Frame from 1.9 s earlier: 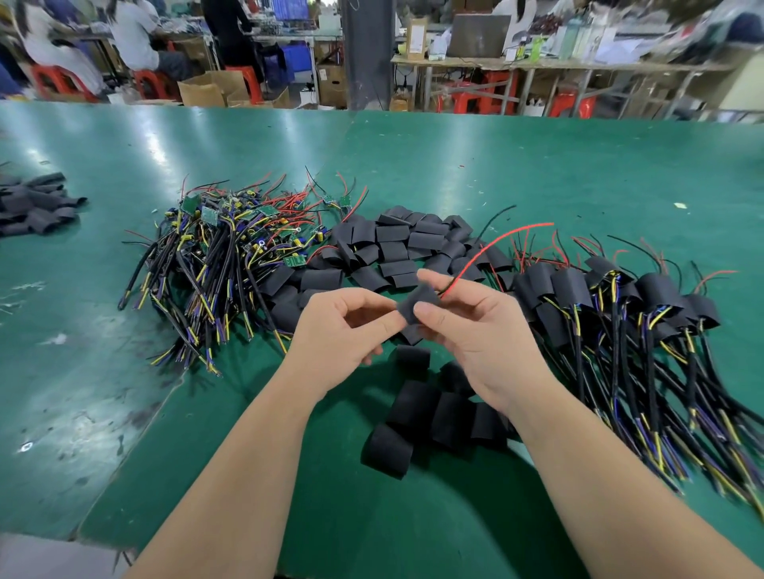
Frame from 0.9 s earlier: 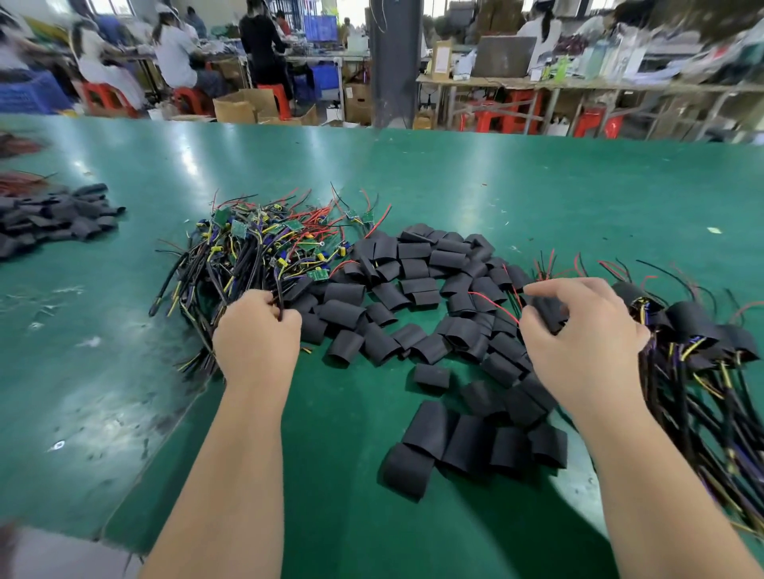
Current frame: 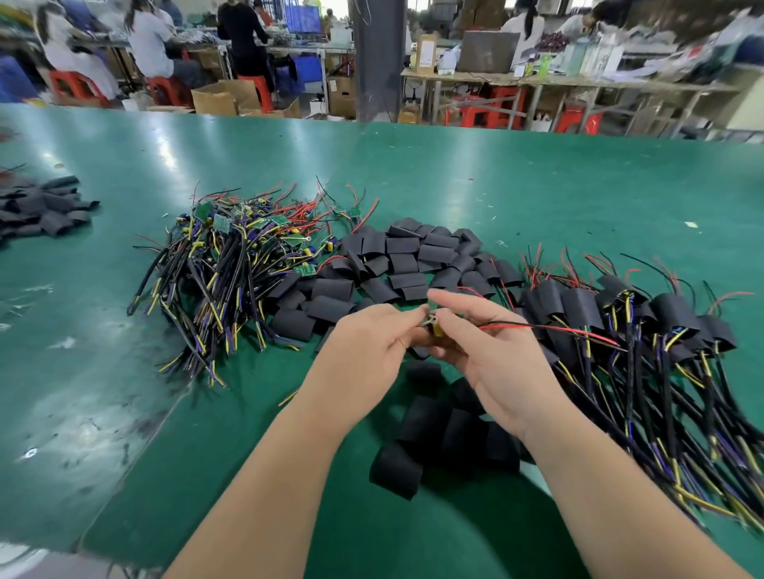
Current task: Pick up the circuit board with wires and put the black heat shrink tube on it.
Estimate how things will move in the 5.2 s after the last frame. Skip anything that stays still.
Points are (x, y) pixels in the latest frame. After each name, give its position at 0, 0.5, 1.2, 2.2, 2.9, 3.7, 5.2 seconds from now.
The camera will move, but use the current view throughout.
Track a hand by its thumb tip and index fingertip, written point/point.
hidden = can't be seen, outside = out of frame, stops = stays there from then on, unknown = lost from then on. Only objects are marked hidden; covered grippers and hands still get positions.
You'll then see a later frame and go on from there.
circuit board with wires: (434, 321) (415, 325) (402, 307) (359, 279) (424, 318) (425, 318) (434, 321)
black heat shrink tube: hidden hidden hidden (560, 274) (494, 292) (468, 309) (448, 316)
left hand: (412, 327)/(425, 304) (397, 325)/(400, 325) (380, 310)/(383, 309) (337, 284)/(348, 289) (403, 321)/(414, 334) (405, 320)/(416, 332) (425, 333)/(401, 311)
right hand: (436, 319)/(426, 297) (463, 304)/(444, 296) (427, 267)/(429, 268) (547, 282)/(566, 267) (483, 299)/(513, 253) (446, 330)/(467, 290) (434, 319)/(453, 276)

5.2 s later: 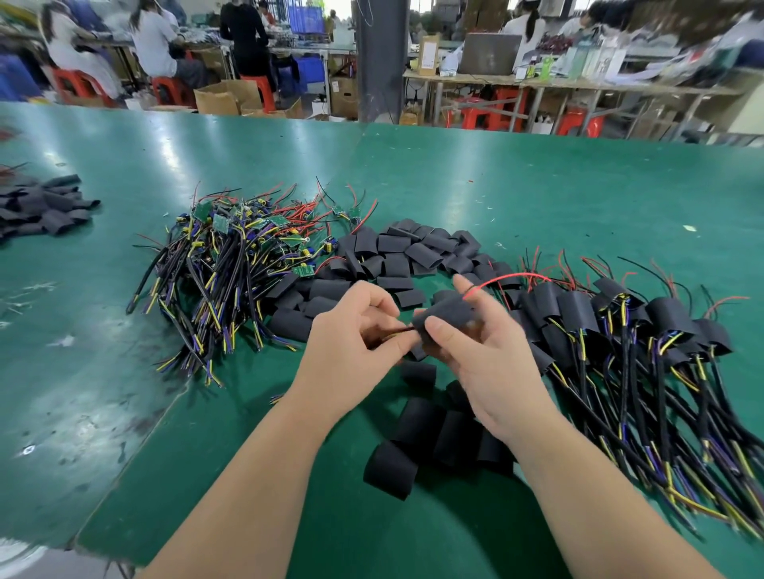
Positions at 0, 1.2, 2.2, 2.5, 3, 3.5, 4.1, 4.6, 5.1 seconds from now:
circuit board with wires: (430, 322) (512, 320) hidden hidden hidden hidden hidden hidden hidden
black heat shrink tube: (444, 318) (513, 319) hidden hidden hidden hidden hidden hidden hidden
circuit board with wires: hidden hidden (497, 281) (455, 299) (443, 323) (415, 302) (398, 302) (401, 305) (403, 310)
black heat shrink tube: hidden hidden hidden hidden hidden hidden (425, 259) (559, 266) (569, 272)
left hand: (420, 334)/(396, 312) (256, 292)/(236, 283) (356, 290)/(366, 312) (406, 301)/(421, 306) (425, 331)/(429, 337) (396, 311)/(394, 322) (373, 307)/(372, 321) (375, 315)/(378, 332) (379, 316)/(379, 340)
right hand: (430, 320)/(450, 278) (489, 312)/(478, 292) (523, 272)/(495, 268) (476, 295)/(459, 279) (455, 319)/(450, 306) (441, 280)/(420, 269) (422, 269)/(422, 247) (573, 273)/(558, 262) (579, 272)/(575, 232)

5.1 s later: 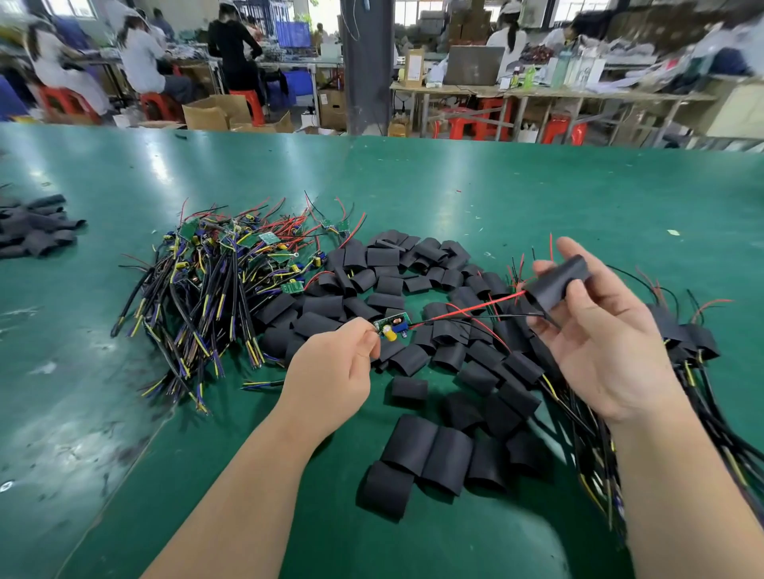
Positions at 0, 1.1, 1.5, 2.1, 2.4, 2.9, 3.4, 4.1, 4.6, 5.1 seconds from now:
circuit board with wires: (393, 326) (424, 338) (430, 359) (423, 350) (424, 350) (524, 268) hidden hidden hidden hidden
black heat shrink tube: (556, 283) (466, 309) (463, 333) (457, 333) (433, 345) (531, 260) hidden hidden hidden hidden
circuit board with wires: hidden hidden hidden hidden hidden hidden hidden (380, 259) (484, 314) (496, 320)
left hand: (368, 332)/(369, 357) (401, 339)/(402, 376) (407, 354)/(401, 392) (408, 346)/(407, 384) (408, 351)/(407, 387) (342, 306)/(355, 331) (254, 315)/(248, 302) (321, 321)/(342, 286) (386, 399)/(402, 382) (370, 300)/(362, 304)
right hand: (566, 283)/(560, 243) (473, 321)/(463, 283) (469, 331)/(454, 293) (464, 348)/(451, 296) (434, 363)/(425, 318) (525, 267)/(552, 277) (527, 316)/(533, 285) (483, 326)/(468, 314) (481, 338)/(455, 305) (476, 330)/(468, 313)

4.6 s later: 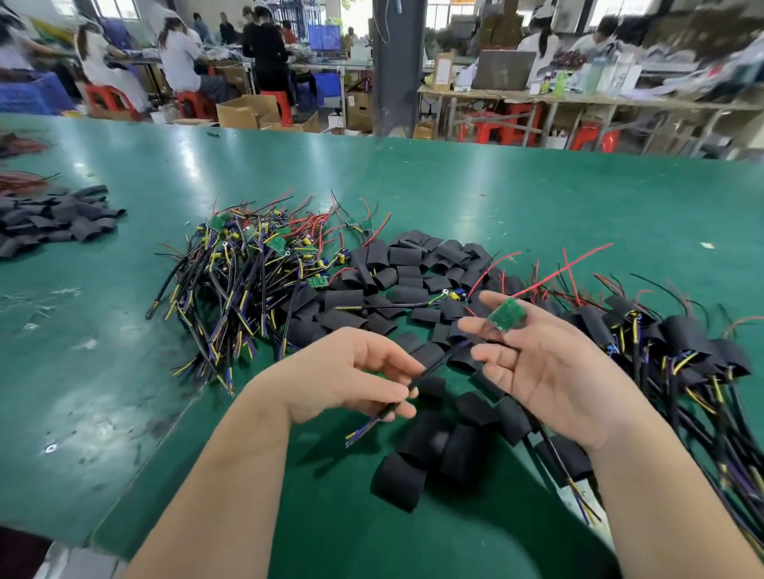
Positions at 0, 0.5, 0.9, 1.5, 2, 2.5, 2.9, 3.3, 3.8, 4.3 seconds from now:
circuit board with wires: (506, 315) (517, 323) (506, 341) (467, 329) (442, 325) (362, 301) (357, 304) (362, 306) (372, 303) (401, 324)
circuit board with wires: (452, 295) (461, 290) (379, 193) hidden hidden hidden hidden hidden hidden hidden
black heat shrink tube: hidden hidden hidden hidden hidden hidden hidden (420, 303) (498, 250) (559, 294)
left hand: (403, 393)/(420, 377) (391, 298)/(383, 302) (313, 232)/(306, 236) (460, 328)/(460, 320) (426, 332)/(435, 347) (353, 301)/(363, 324) (344, 308)/(352, 330) (348, 314)/(355, 332) (360, 310)/(365, 326) (384, 329)/(391, 347)
right hand: (502, 339)/(477, 305) (496, 332)/(489, 315) (499, 321)/(488, 315) (475, 336)/(473, 326) (470, 326)/(465, 312) (408, 296)/(406, 285) (417, 301)/(422, 297) (430, 304)/(425, 296) (473, 252)/(501, 267) (582, 286)/(566, 287)

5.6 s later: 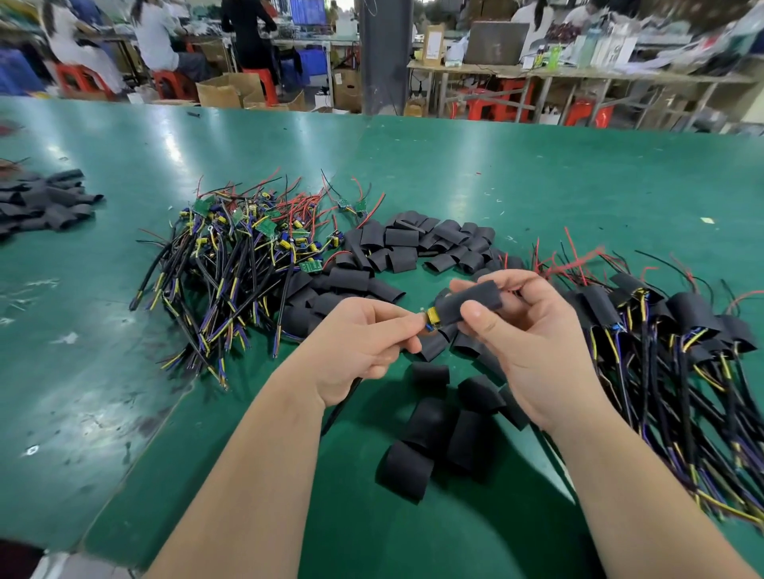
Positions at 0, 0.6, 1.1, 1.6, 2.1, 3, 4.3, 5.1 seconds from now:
black heat shrink tube: (468, 302) (465, 306) (467, 312) (462, 312) (451, 315) hidden hidden hidden
circuit board with wires: hidden hidden hidden hidden hidden hidden (460, 300) (429, 264)
left hand: (421, 318)/(424, 350) (433, 315)/(427, 336) (428, 319)/(423, 338) (426, 314)/(415, 334) (419, 322)/(415, 337) (303, 300)/(277, 276) (436, 298)/(442, 302) (402, 282)/(404, 280)
right hand: (470, 310)/(480, 287) (466, 309)/(470, 287) (459, 330)/(475, 290) (458, 326)/(454, 294) (444, 330)/(439, 284) (540, 279)/(583, 224) (473, 295)/(466, 280) (384, 272)/(368, 270)

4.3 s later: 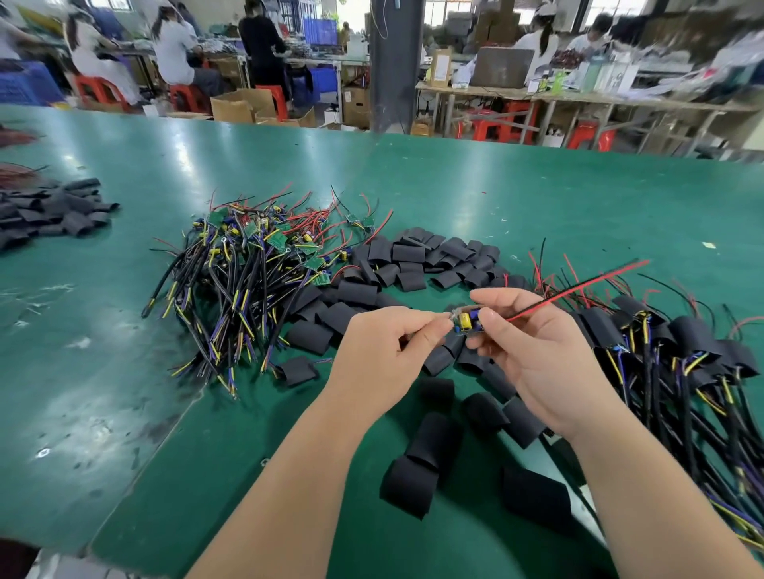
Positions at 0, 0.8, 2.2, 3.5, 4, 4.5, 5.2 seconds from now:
circuit board with wires: (467, 319) (437, 282) (468, 334) (463, 339) (461, 315) (466, 322) (468, 319)
black heat shrink tube: hidden hidden (516, 309) (486, 341) (494, 315) (488, 322) (485, 320)
left hand: (444, 316)/(449, 320) (411, 299)/(412, 297) (439, 335)/(446, 343) (434, 336)/(441, 342) (433, 313)/(446, 307) (431, 319)/(444, 316) (432, 315)/(441, 311)
right hand: (480, 314)/(473, 299) (392, 288)/(375, 285) (526, 320)/(523, 300) (486, 362)/(482, 314) (502, 325)/(486, 305) (487, 335)/(479, 303) (487, 330)/(479, 298)

